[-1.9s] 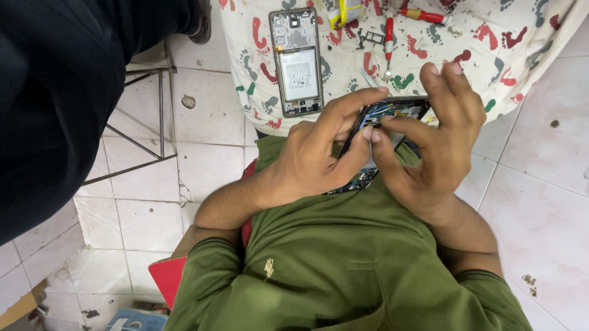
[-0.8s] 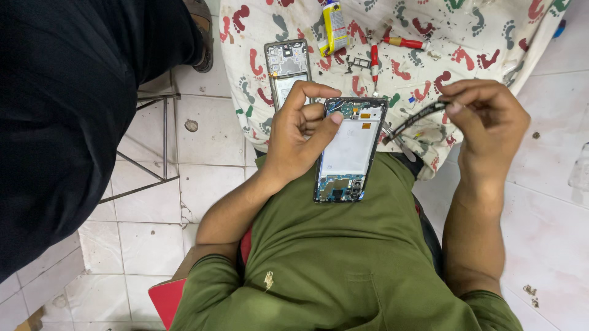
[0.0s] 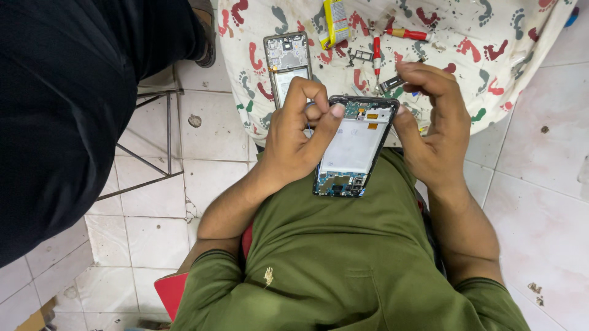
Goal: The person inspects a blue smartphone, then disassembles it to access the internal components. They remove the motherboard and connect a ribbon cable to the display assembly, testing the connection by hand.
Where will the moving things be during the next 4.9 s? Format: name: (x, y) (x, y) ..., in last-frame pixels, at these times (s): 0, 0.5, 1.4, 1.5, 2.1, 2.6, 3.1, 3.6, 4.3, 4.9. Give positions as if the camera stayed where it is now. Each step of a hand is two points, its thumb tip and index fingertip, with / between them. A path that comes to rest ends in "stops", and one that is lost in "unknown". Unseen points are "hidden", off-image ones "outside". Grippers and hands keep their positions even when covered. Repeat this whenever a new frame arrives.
opened smartphone with exposed circuit boards: (354, 146) (353, 151) (360, 162) (361, 163) (361, 168) (360, 167) (363, 170) (363, 168) stops
left hand: (337, 109)/(321, 105) (331, 115)/(347, 96) (347, 135)/(357, 120) (349, 137)/(356, 125) (350, 142)/(358, 131) (349, 140)/(356, 130) (355, 146)/(361, 133) (353, 141)/(357, 128) (350, 139)/(355, 126) (358, 143)/(354, 127)
right hand: (400, 108)/(412, 78) (362, 133)/(375, 101) (357, 137)/(377, 122) (356, 141)/(377, 123) (361, 145)/(384, 132) (365, 148)/(379, 134) (373, 145)/(385, 136) (362, 145)/(381, 131) (381, 140)/(382, 127) (381, 152)/(384, 127)

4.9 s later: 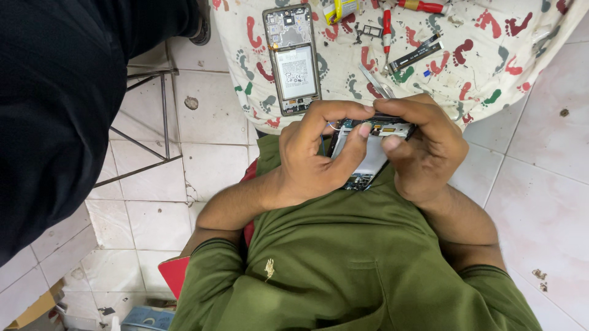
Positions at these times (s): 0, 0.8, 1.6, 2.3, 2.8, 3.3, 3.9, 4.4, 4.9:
opened smartphone with exposed circuit boards: (367, 152) (370, 153) (371, 155) (373, 155) (371, 150) (365, 140) stops
left hand: (363, 127)/(360, 110) (364, 133)/(359, 117) (368, 134)/(362, 121) (367, 136)/(361, 123) (364, 131)/(363, 104) (331, 121)/(354, 78) (324, 156)/(344, 70) (334, 140)/(347, 65) (344, 116)/(355, 74)
right hand: (389, 136)/(392, 109) (377, 136)/(394, 112) (385, 132)/(390, 115) (390, 129)/(393, 108) (392, 122)/(396, 102) (394, 107)/(397, 82) (390, 98)/(391, 80) (389, 98)/(393, 78) (391, 103)/(398, 75)

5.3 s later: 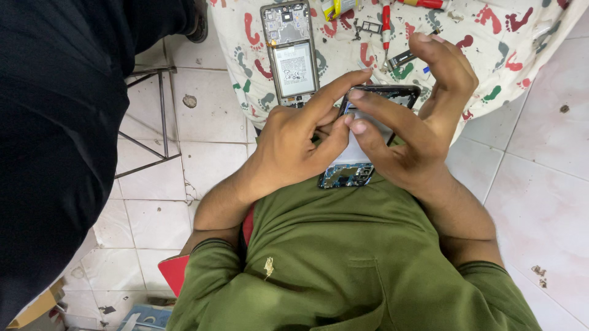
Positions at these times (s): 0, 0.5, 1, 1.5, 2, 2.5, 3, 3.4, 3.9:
left hand: (344, 120)/(357, 70) (348, 126)/(360, 79) (346, 127)/(359, 85) (344, 130)/(358, 93) (344, 128)/(358, 88) (346, 130)/(357, 90) (347, 132)/(362, 89) (351, 135)/(364, 95) (354, 144)/(357, 112)
right hand: (352, 115)/(359, 99) (364, 114)/(381, 110) (365, 123)/(376, 117) (361, 131)/(379, 121) (364, 128)/(381, 119) (370, 123)/(386, 118) (368, 126)/(381, 122) (362, 131)/(387, 128) (371, 138)/(388, 140)

